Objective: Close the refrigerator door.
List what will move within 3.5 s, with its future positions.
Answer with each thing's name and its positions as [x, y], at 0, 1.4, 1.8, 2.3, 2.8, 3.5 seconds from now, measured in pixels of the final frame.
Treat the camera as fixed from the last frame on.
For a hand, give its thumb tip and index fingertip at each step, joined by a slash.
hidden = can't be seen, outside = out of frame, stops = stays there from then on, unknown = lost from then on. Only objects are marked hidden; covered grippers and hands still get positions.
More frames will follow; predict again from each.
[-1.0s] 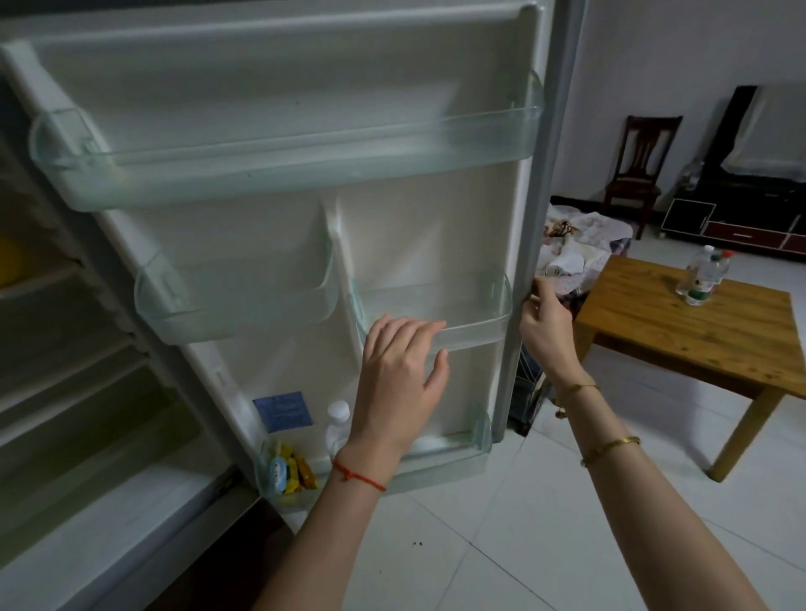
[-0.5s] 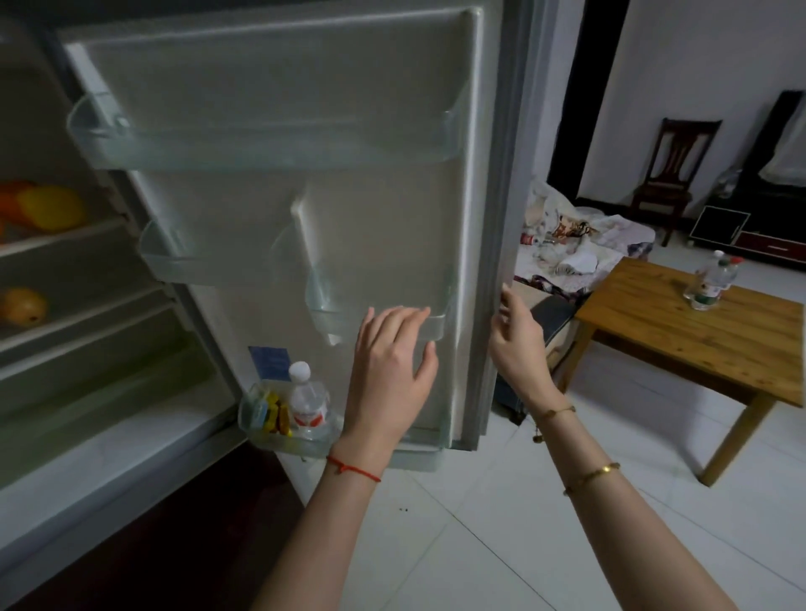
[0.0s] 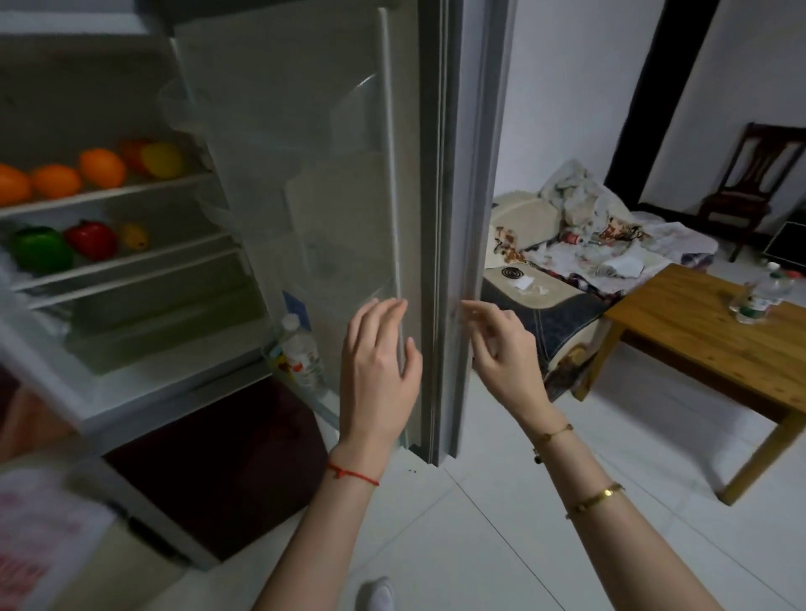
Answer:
dark red refrigerator door: [346, 227] [91, 267] [46, 248] [35, 215] [24, 201] [7, 196]
left hand: [405, 340]/[401, 305] [118, 486]/[68, 424] outside outside outside outside
right hand: [474, 324]/[465, 303] [142, 435]/[91, 375] [15, 409]/outside outside outside outside

